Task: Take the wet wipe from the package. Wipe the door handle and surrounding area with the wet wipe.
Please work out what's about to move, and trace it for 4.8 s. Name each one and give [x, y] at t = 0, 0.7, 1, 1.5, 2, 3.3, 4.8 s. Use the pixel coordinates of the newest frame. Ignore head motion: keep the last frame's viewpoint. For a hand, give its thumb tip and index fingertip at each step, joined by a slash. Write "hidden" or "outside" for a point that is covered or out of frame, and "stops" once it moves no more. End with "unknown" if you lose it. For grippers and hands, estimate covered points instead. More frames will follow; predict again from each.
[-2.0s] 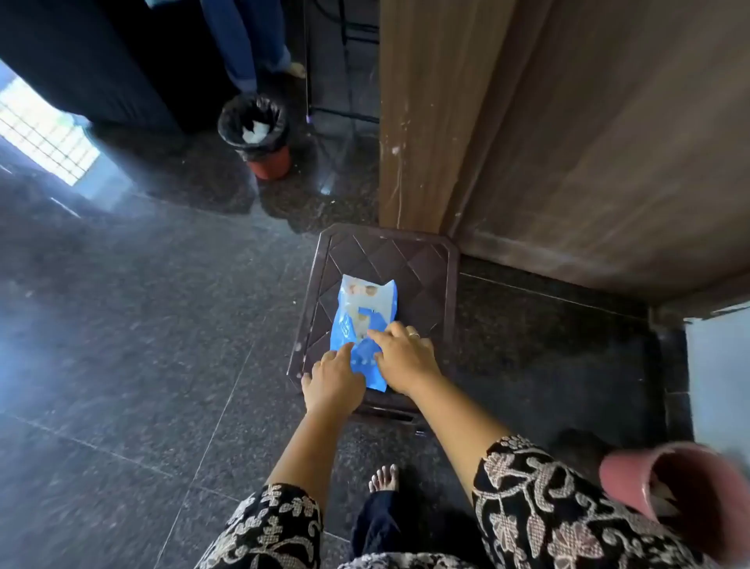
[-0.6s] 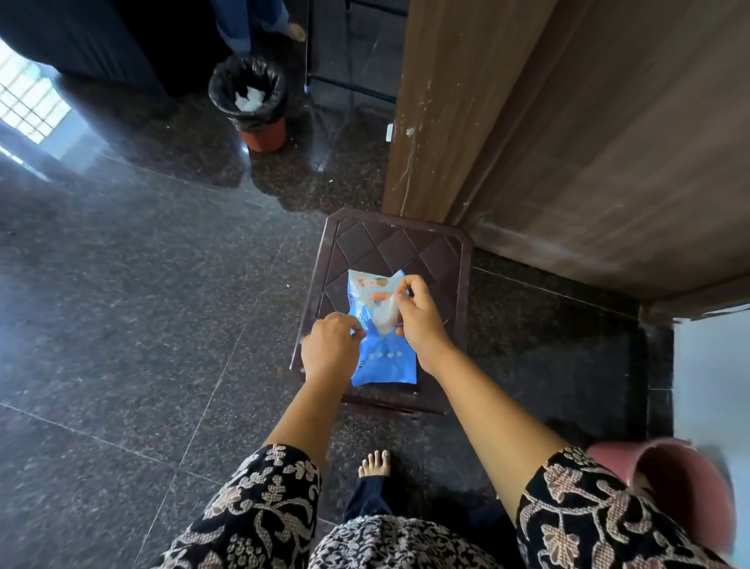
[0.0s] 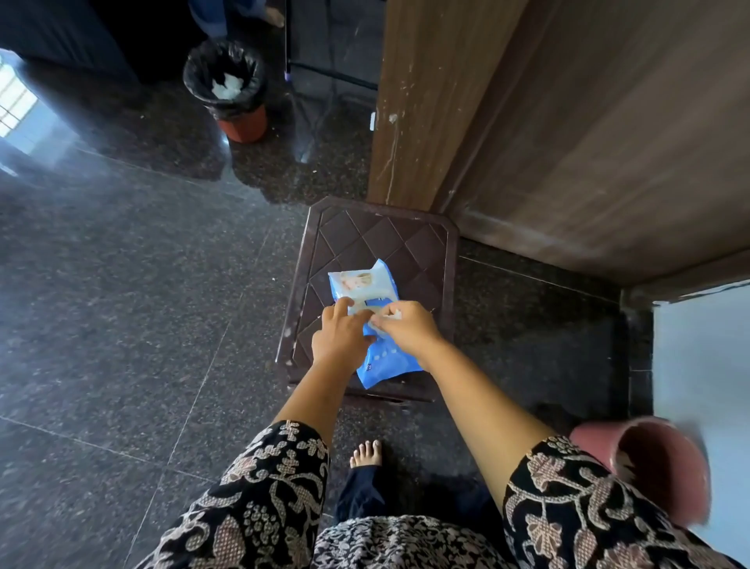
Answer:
white wet wipe: [388, 314] [423, 293] [467, 301] [670, 279] outside outside outside
left hand: [373, 334]/[371, 310] [377, 323]/[382, 300] [420, 276]/[440, 283] [619, 249]/[665, 225] outside outside outside
right hand: [373, 315]/[375, 324] [433, 266]/[429, 267] [492, 260]/[479, 261] [706, 277]/[718, 248] outside outside outside

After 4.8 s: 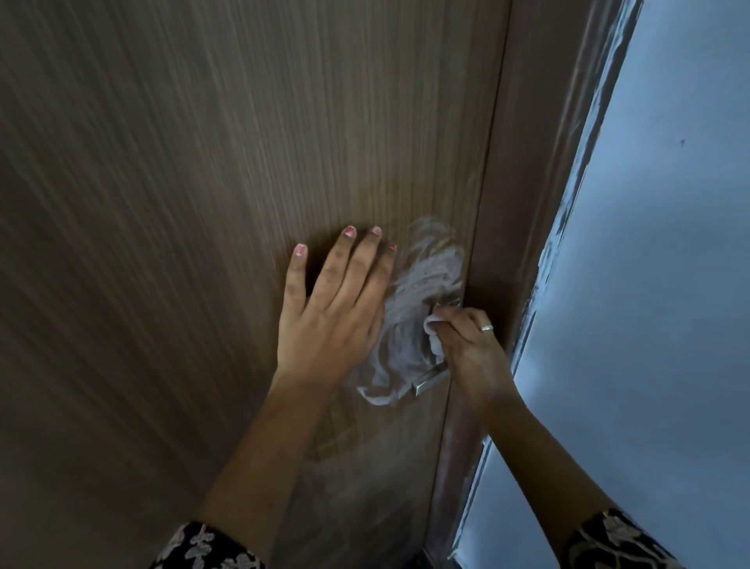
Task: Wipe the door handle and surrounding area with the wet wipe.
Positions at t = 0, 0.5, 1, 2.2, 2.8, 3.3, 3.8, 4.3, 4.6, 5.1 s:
white wet wipe: [435, 338] [444, 316] [443, 323] [457, 317] [434, 312] [457, 319] [451, 340] [454, 341] [438, 345] [423, 355]
right hand: [435, 355]/[432, 324] [463, 297]/[458, 285] [437, 326]/[459, 292] [470, 306]/[458, 297] [434, 327]/[427, 312] [464, 304]/[461, 306] [461, 322]/[455, 325] [459, 328]/[457, 324] [444, 320]/[442, 314] [435, 330]/[442, 330]

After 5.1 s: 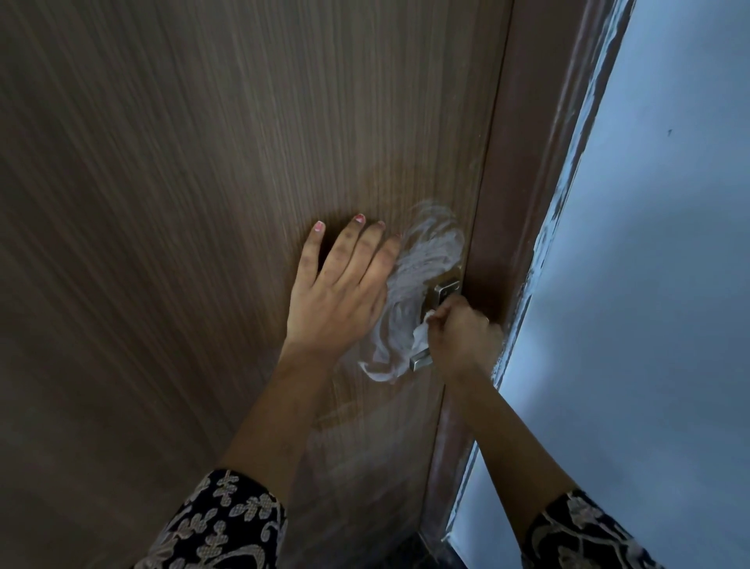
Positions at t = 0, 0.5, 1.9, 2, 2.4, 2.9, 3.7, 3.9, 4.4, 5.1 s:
white wet wipe: [422, 334] [439, 300] [449, 318] [446, 318] [459, 339] [460, 337] [420, 358] [422, 373] [432, 345] [433, 348]
right hand: [434, 311]/[440, 311] [445, 274]/[459, 273] [447, 317]/[446, 314] [446, 317]/[450, 309] [465, 319]/[474, 319] [466, 317]/[443, 335] [427, 343]/[399, 357] [432, 353]/[418, 361] [442, 344]/[431, 333] [441, 347]/[437, 336]

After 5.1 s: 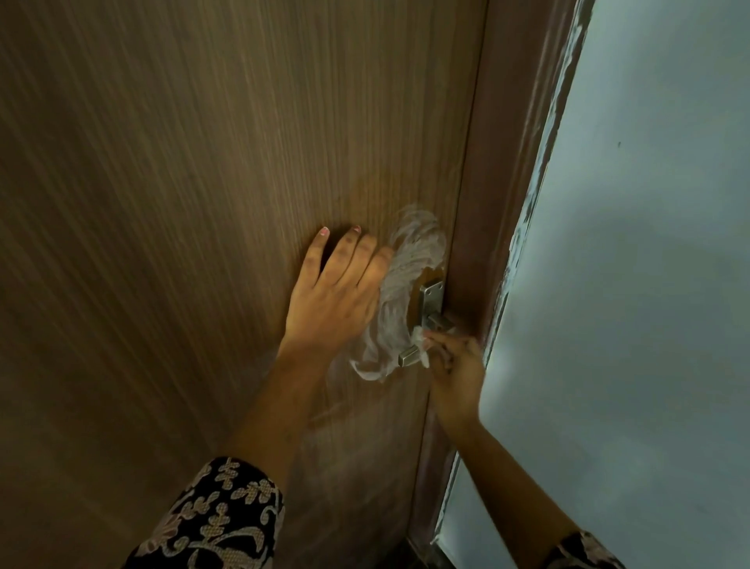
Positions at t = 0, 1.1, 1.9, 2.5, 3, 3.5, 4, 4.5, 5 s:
white wet wipe: [421, 345] [429, 340] [449, 338] [420, 335] [418, 336] [429, 334] [442, 315] [423, 325] [422, 336]
right hand: [428, 343]/[424, 333] [435, 340]/[431, 335] [451, 324]/[451, 311] [437, 344]/[433, 336] [423, 342]/[428, 334] [432, 343]/[434, 327] [444, 310]/[445, 309] [433, 315]/[429, 314] [434, 325]/[431, 314]

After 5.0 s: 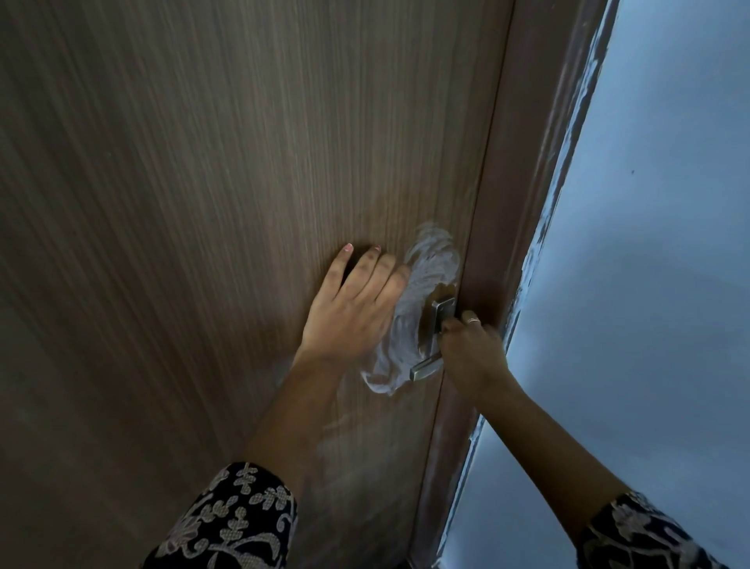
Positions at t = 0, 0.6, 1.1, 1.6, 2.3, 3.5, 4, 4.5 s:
white wet wipe: [433, 351] [432, 365] [449, 333] [450, 357] [454, 330] [439, 349] [451, 367] [460, 343]
right hand: [445, 340]/[442, 330] [446, 351]/[424, 356] [455, 327]/[449, 330] [462, 340]/[453, 335] [456, 333]/[451, 323] [448, 346]/[428, 345] [457, 364]/[451, 365] [462, 354]/[459, 345]

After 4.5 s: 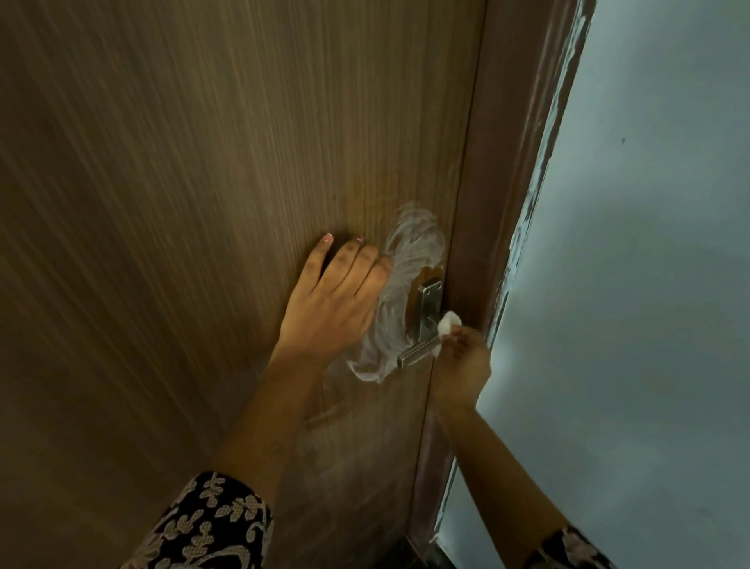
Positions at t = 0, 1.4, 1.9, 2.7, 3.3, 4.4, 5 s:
white wet wipe: [448, 327] [411, 338] [445, 362] [428, 365] [416, 367] stops
right hand: [450, 338]/[447, 329] [420, 338]/[416, 333] [452, 351]/[447, 348] [435, 335]/[439, 310] [415, 357]/[418, 354] [430, 352]/[425, 350] [431, 354]/[425, 352]

